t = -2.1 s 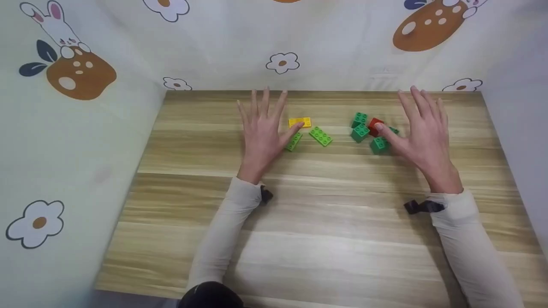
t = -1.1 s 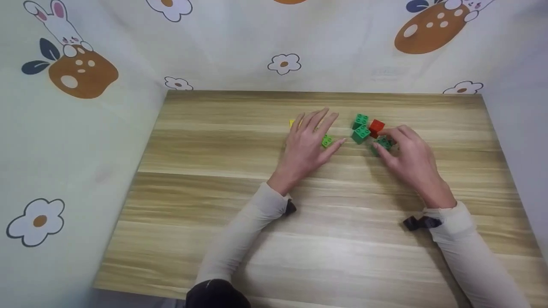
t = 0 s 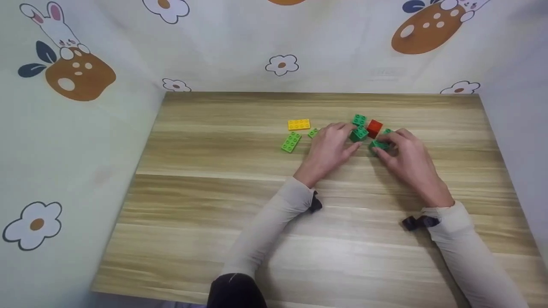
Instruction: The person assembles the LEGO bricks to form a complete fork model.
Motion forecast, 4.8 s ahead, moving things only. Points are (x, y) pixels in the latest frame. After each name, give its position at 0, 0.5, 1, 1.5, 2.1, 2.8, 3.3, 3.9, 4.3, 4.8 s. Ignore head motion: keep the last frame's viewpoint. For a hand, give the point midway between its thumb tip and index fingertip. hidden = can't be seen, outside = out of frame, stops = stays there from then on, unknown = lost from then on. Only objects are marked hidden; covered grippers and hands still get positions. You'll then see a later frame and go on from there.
green square LEGO brick: (359, 134) (359, 133) (359, 134) (359, 137) (352, 143) (337, 153) (332, 155) stops
green square LEGO brick: (378, 146) (379, 146) (380, 146) (378, 147) (374, 146) (360, 142) (346, 149) (334, 151) stops
left hand: (355, 138) (355, 137) (354, 138) (354, 140) (347, 145) (332, 153) (327, 156) stops
right hand: (373, 149) (373, 148) (373, 149) (373, 151) (370, 149) (357, 144) (342, 150) (331, 151) stops

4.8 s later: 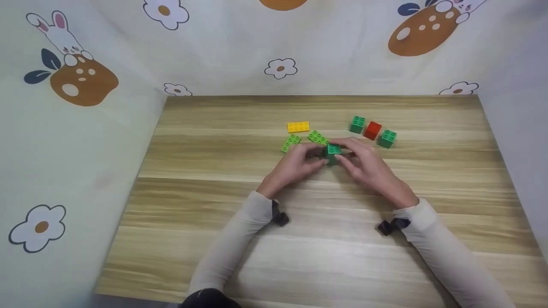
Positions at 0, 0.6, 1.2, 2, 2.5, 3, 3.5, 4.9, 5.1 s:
green square LEGO brick: (332, 160) (332, 161) (332, 161) (333, 161) (333, 161) (340, 159) (350, 151) (333, 134) (333, 134)
green square LEGO brick: (333, 152) (334, 153) (333, 153) (334, 152) (335, 152) (343, 149) (353, 141) (335, 124) (335, 124)
left hand: (325, 158) (325, 158) (325, 158) (325, 159) (325, 159) (323, 155) (310, 151) (288, 150) (287, 151)
right hand: (329, 152) (329, 153) (328, 153) (328, 153) (330, 153) (339, 149) (350, 140) (335, 123) (335, 130)

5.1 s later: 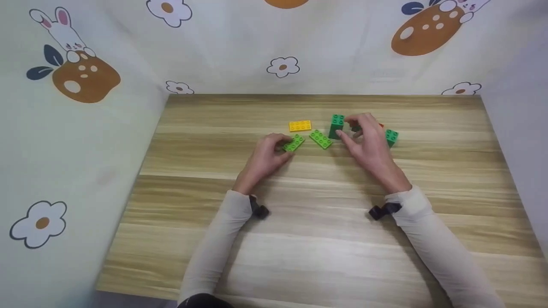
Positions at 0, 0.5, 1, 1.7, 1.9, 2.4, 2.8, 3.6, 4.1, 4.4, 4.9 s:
lime green flat LEGO plate: (294, 143) (295, 145) (296, 147) (306, 156) stops
lime green flat LEGO plate: (320, 139) (321, 139) (324, 147) (332, 158) stops
left hand: (289, 150) (288, 151) (289, 152) (298, 161) stops
right hand: (337, 129) (321, 154) (327, 158) (335, 163) (335, 163) (335, 163) (333, 164) (376, 132) (386, 135) (386, 137) (380, 138)

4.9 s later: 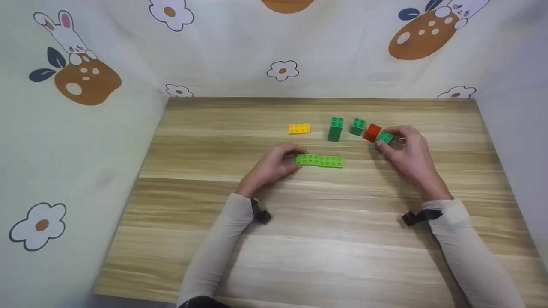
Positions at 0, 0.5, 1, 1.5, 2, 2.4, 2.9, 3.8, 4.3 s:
green square LEGO brick: (384, 139) (370, 141) (354, 150) (343, 158) (340, 158) stops
right hand: (378, 140) (364, 143) (348, 152) (338, 160) (334, 160) (333, 160) (332, 161) (332, 162) (336, 154)

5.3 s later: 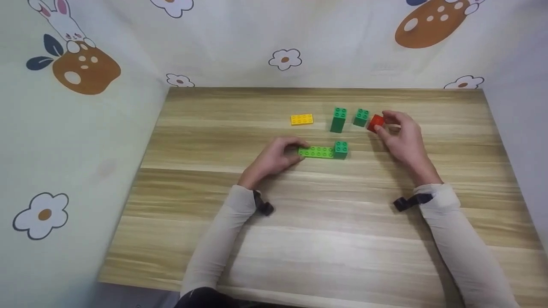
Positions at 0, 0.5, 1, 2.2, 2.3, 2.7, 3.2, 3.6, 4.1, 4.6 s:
red square LEGO brick: (376, 123) (376, 123) (373, 116) (322, 137) (323, 139) (321, 145) stops
right hand: (376, 123) (375, 125) (371, 118) (320, 139) (321, 141) (319, 147) stops

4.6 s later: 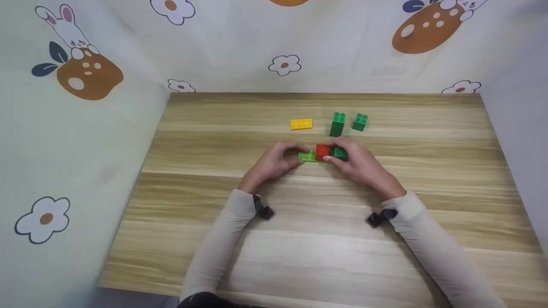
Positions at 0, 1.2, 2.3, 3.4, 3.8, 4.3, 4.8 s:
green square LEGO brick: (360, 122) (360, 122) (360, 122) (358, 124) (357, 126) (354, 121) (354, 112)
right hand: (320, 155) (319, 155) (325, 144) (357, 123) (356, 127) (354, 120) (354, 114)

